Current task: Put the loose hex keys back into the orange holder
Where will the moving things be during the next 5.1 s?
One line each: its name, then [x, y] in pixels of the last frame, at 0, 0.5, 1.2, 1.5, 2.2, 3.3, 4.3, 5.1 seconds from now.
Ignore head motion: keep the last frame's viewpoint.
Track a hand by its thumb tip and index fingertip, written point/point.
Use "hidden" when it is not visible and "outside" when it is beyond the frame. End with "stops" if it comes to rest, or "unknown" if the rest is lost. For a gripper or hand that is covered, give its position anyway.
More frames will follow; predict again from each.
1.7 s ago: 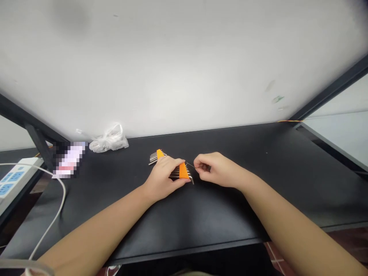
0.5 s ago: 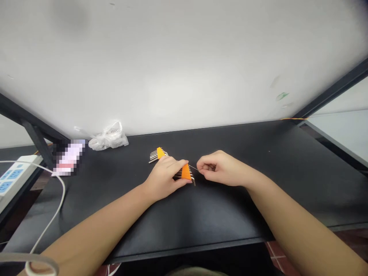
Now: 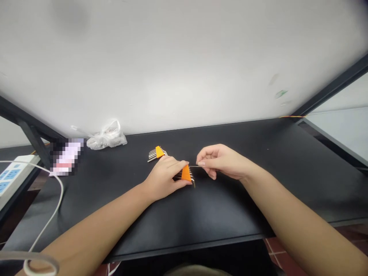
orange hex key holder: [186, 173] [185, 170] [184, 170] [184, 170] [177, 161] [180, 161] stops
largest silver hex key: [191, 179] [191, 177] [191, 177] [191, 176] [185, 162] [189, 162] stops
left hand: [190, 182]/[189, 166] [192, 180]/[189, 163] [190, 180]/[189, 162] [190, 179]/[187, 162] [177, 167]/[176, 153] [182, 169]/[178, 155] stops
right hand: [199, 164]/[199, 165] [187, 159]/[191, 165] [186, 159]/[189, 169] [185, 160]/[187, 169] [196, 166]/[191, 162] [198, 161]/[191, 159] [192, 165]/[188, 166] [200, 163]/[195, 162]

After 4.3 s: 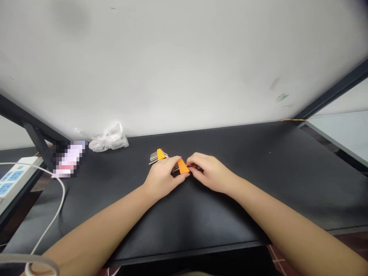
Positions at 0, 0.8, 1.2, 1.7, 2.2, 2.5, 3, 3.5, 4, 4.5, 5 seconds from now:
orange hex key holder: [183, 167] [182, 166] [184, 168] [181, 165] [181, 166] [185, 169] [185, 168] [182, 166] [174, 156] [185, 169] [186, 169]
medium silver hex key: hidden hidden [189, 165] [196, 157] [191, 162] hidden hidden hidden hidden hidden hidden
left hand: [186, 174]/[182, 160] [184, 174]/[181, 160] [187, 176]/[184, 161] [184, 173]/[180, 159] [184, 173]/[181, 160] [188, 178]/[185, 162] [188, 177]/[185, 163] [184, 173]/[182, 159] [179, 163]/[172, 150] [189, 177]/[186, 162] [190, 178]/[188, 164]
right hand: [194, 169]/[190, 170] [202, 167]/[197, 165] [193, 168]/[190, 168] [207, 159]/[202, 158] [198, 168]/[193, 165] [193, 168]/[191, 167] [194, 168]/[190, 167] [202, 162]/[197, 160] [197, 168]/[193, 165] [192, 167]/[189, 168] [194, 167]/[190, 168]

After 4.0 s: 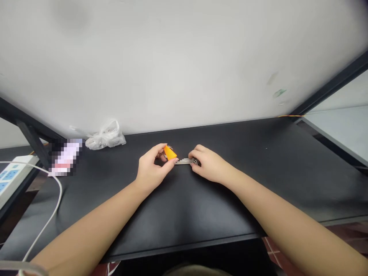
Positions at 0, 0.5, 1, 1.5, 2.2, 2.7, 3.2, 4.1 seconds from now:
orange hex key holder: [170, 153] [182, 166] [182, 166] [179, 164] [179, 164] [184, 169] [180, 165] [180, 164]
left hand: [175, 160]/[169, 147] [185, 174]/[182, 159] [186, 174]/[184, 161] [182, 171]/[179, 157] [183, 172]/[180, 158] [187, 177]/[186, 164] [184, 173]/[181, 161] [183, 173]/[180, 160]
right hand: [194, 164]/[190, 162] [189, 163]/[186, 164] [190, 164]/[186, 165] [202, 158]/[196, 156] [194, 164]/[190, 160] [192, 165]/[186, 165] [208, 155]/[202, 152] [195, 166]/[193, 162]

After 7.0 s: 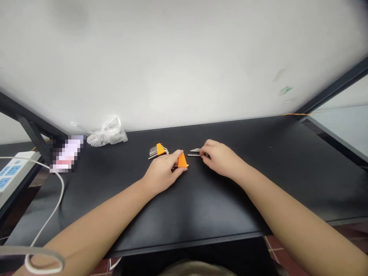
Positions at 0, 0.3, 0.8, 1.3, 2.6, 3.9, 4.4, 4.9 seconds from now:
large silver hex key: [196, 155] [195, 161] [193, 160] [191, 161] hidden hidden hidden hidden
medium-large silver hex key: [195, 151] [195, 151] [195, 151] [195, 151] [195, 161] [192, 166] [191, 166] hidden
right hand: [206, 156]/[204, 158] [207, 162]/[206, 164] [204, 159]/[204, 162] [201, 162]/[200, 165] [205, 162]/[205, 164] [193, 167]/[192, 167] [189, 164]/[189, 169] [211, 158]/[212, 161]

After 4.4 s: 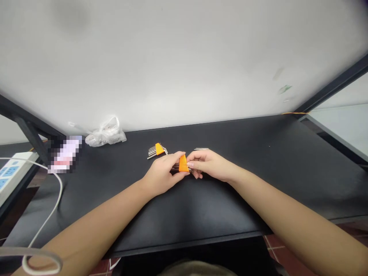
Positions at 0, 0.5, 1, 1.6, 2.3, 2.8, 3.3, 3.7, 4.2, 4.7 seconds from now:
medium silver hex key: [201, 150] [202, 155] [192, 161] [188, 162] [189, 163] hidden hidden hidden hidden hidden
slim silver hex key: hidden [199, 149] [199, 149] [199, 149] [199, 149] [199, 149] [200, 149] [201, 152] [193, 163] [192, 161]
right hand: [187, 164]/[187, 169] [210, 158]/[210, 160] [202, 164]/[202, 167] [196, 165]/[190, 167] [196, 164]/[193, 167] [208, 153]/[203, 153] [209, 152]/[206, 153] [210, 152]/[209, 156] [205, 165]/[204, 168] [204, 163]/[204, 167]

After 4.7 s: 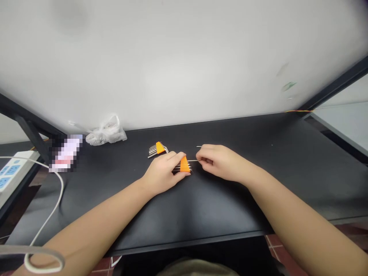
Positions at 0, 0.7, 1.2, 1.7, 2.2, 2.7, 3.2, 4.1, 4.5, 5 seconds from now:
orange hex key holder: [185, 165] [185, 166] [186, 169] [187, 168] [186, 168] [186, 167] [186, 167] [186, 167] [188, 172] [188, 171]
thin silver hex key: [203, 147] [203, 147] [203, 147] [203, 147] [204, 154] [193, 163] [194, 162] [192, 161] [191, 163] hidden
left hand: [189, 173]/[187, 158] [190, 174]/[187, 160] [191, 174]/[186, 167] [191, 177]/[188, 161] [191, 177]/[188, 161] [191, 176]/[187, 163] [190, 176]/[187, 163] [191, 176]/[188, 162] [194, 183]/[192, 166] [192, 180]/[191, 163]
right hand: [205, 162]/[205, 166] [200, 161]/[195, 165] [196, 168]/[191, 168] [210, 149]/[207, 149] [212, 156]/[213, 159] [203, 164]/[203, 168] [204, 163]/[204, 168] [201, 161]/[195, 165] [193, 168]/[195, 163] [208, 148]/[206, 144]

